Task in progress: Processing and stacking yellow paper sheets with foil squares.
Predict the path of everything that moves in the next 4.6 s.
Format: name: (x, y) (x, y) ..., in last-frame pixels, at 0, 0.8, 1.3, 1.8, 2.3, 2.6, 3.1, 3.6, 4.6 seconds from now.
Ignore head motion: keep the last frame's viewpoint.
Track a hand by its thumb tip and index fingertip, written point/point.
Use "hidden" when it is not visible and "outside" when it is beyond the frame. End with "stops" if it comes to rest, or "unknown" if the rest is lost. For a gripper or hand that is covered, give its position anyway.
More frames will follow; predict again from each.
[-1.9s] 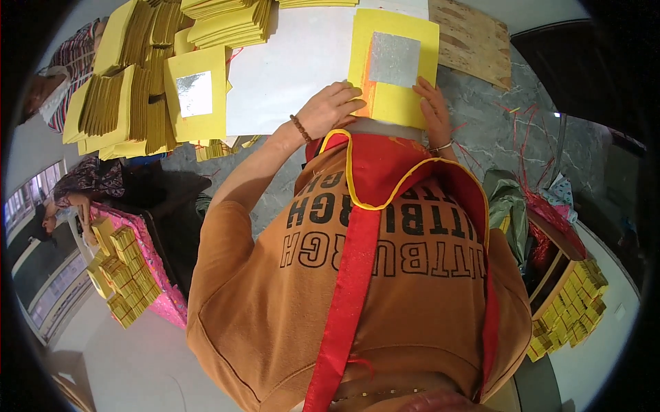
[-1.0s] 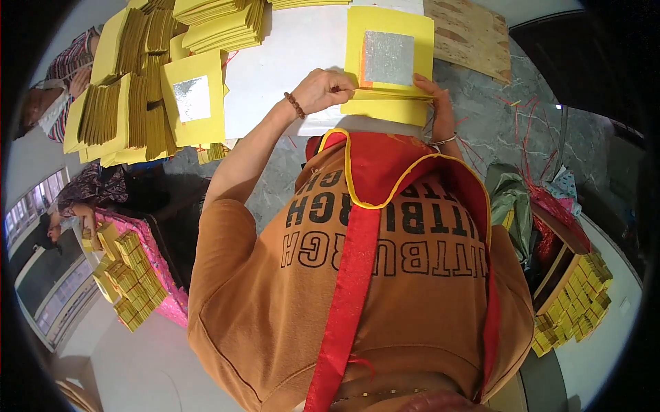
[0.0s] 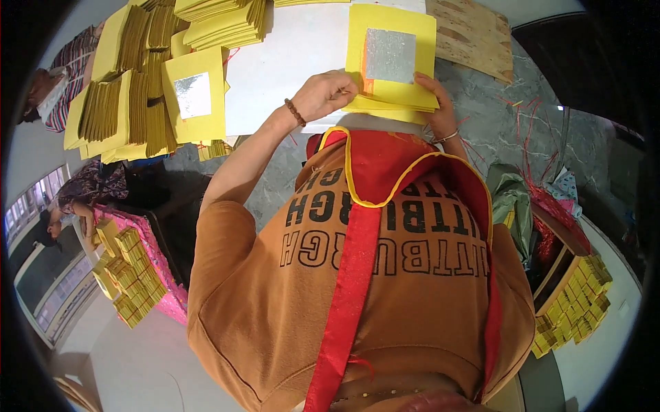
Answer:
left hand: (350, 95)/(354, 91) (354, 91)/(355, 89) (355, 107)/(371, 102) (356, 111)/(369, 98) (356, 111)/(368, 98) (355, 110)/(367, 99) (355, 103)/(359, 94) (357, 87)/(362, 71) (380, 105)/(387, 94)

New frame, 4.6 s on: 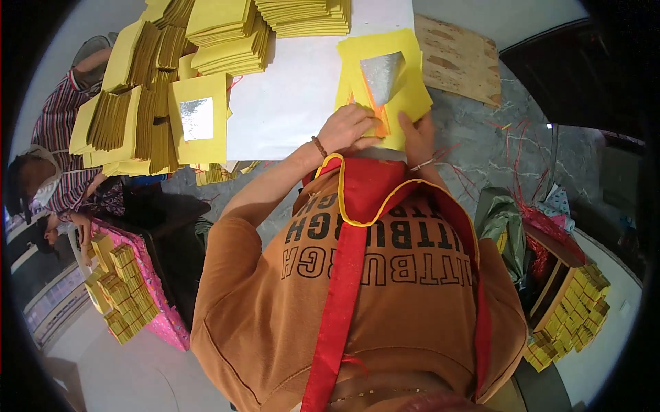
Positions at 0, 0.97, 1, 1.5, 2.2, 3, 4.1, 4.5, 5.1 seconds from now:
bunch of yellow foil paper sheets: (385, 80) (370, 79) (370, 77) (376, 74) (395, 71) (381, 104) stops
left hand: (372, 135)/(379, 124) (325, 82)/(321, 61) (323, 82)/(321, 63) (323, 71)/(325, 55) (362, 112)/(389, 94) (349, 119)/(347, 117) (349, 95)/(337, 81) (378, 142)/(384, 110) (372, 130)/(385, 109)
right hand: (401, 112)/(407, 95) (412, 106)/(418, 90) (413, 104)/(418, 89) (423, 99)/(418, 87) (417, 103)/(411, 93) (404, 133)/(401, 129) (402, 112)/(409, 100) (393, 118)/(407, 101) (408, 127)/(407, 114)

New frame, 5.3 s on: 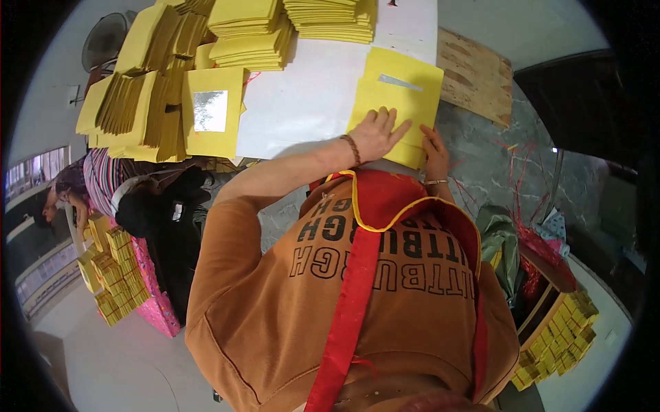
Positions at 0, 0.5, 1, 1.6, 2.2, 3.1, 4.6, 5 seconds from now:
bunch of yellow foil paper sheets: (392, 109) (388, 94) (309, 98) stops
left hand: (388, 136)/(405, 118) (380, 108)/(389, 89) (317, 120)/(318, 99) (321, 113)/(319, 99) (349, 115)/(349, 101) (358, 149)/(370, 135) (363, 129)/(364, 130) (362, 128)/(364, 129)
right hand: (424, 139)/(422, 127) (431, 139)/(437, 121) (418, 137)/(423, 121) (417, 137)/(423, 121) (447, 122)/(437, 111) (434, 138)/(422, 131) stops

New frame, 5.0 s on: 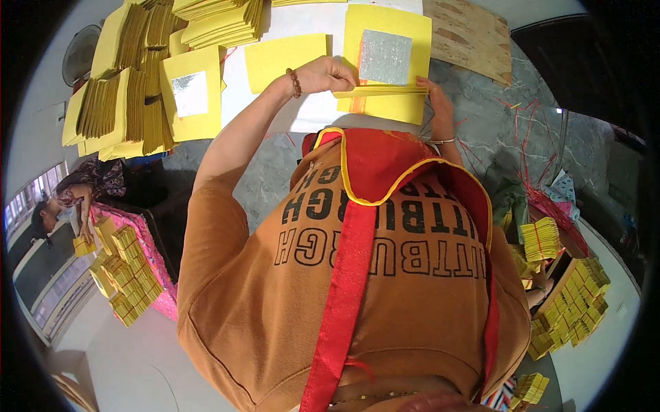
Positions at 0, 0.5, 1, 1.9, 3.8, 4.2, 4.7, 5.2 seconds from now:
bunch of yellow foil paper sheets: (386, 57) (387, 54) (390, 83) (379, 76) (288, 63) (291, 64) (286, 62) (284, 60)
left hand: (349, 87)/(352, 89) (353, 93)/(357, 80) (342, 96)/(359, 88) (347, 83)/(335, 60) (279, 82)/(295, 59) (293, 86)/(300, 64) (308, 81)/(312, 65) (349, 106)/(351, 97)
right hand: (433, 89)/(417, 84) (415, 93)/(417, 82) (419, 109)/(419, 94) (408, 89)/(415, 73) (425, 92)/(427, 82) (423, 93)/(424, 83) (400, 98)/(406, 80) (421, 86)/(412, 81)

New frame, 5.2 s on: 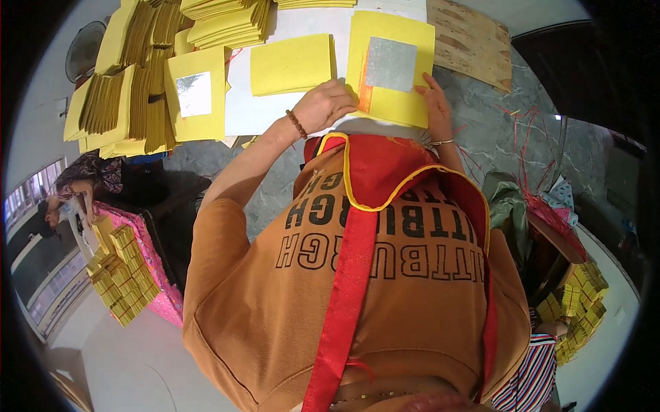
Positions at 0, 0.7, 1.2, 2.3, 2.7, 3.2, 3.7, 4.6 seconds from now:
bunch of yellow foil paper sheets: (390, 68) (390, 62) (390, 62) (391, 77) (388, 69) (387, 70) (388, 69) (387, 54)
left hand: (352, 111)/(355, 102) (350, 96)/(348, 95) (349, 93)/(350, 95) (357, 94)/(362, 86) (356, 75)/(346, 76) (357, 76)/(349, 55) (386, 82)/(385, 57) (371, 74)/(391, 48)
right hand: (424, 92)/(415, 87) (437, 90)/(417, 86) (420, 103)/(419, 85) (420, 110)/(419, 100) (417, 84)/(421, 73) (414, 85)/(419, 73) (413, 84)/(419, 74) (452, 80)/(451, 72)

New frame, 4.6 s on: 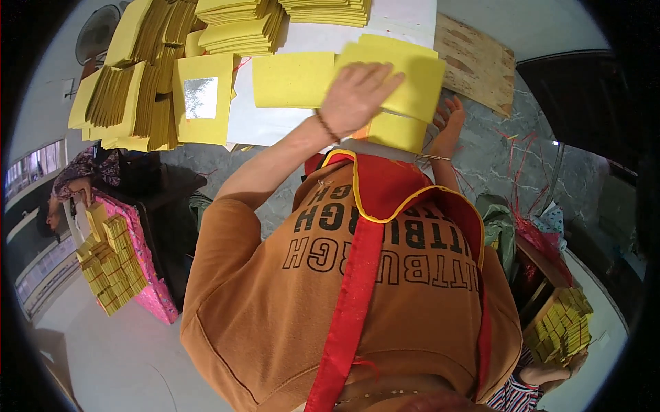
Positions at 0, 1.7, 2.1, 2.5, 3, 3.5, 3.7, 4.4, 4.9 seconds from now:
bunch of yellow foil paper sheets: (391, 80) (281, 75) stops
bunch of yellow foil paper sheets: hidden (393, 91) (394, 86) (393, 83) (394, 86) (393, 84) (394, 84) (398, 83) (388, 111)
left hand: (373, 98)/(395, 74) (363, 136)/(375, 117) (364, 108)/(364, 107) (363, 105)/(361, 107) (371, 129)/(387, 114) (356, 140)/(382, 123) (359, 136)/(381, 121) (368, 101)/(369, 78) (354, 121)/(355, 115)
right hand: (452, 107)/(452, 99) (414, 118)/(415, 109) (440, 112)/(417, 109) (412, 125)/(417, 107) (409, 126)/(415, 110) (412, 117)/(418, 104) (414, 116)/(419, 105) (421, 112)/(427, 98) (413, 142)/(413, 135)

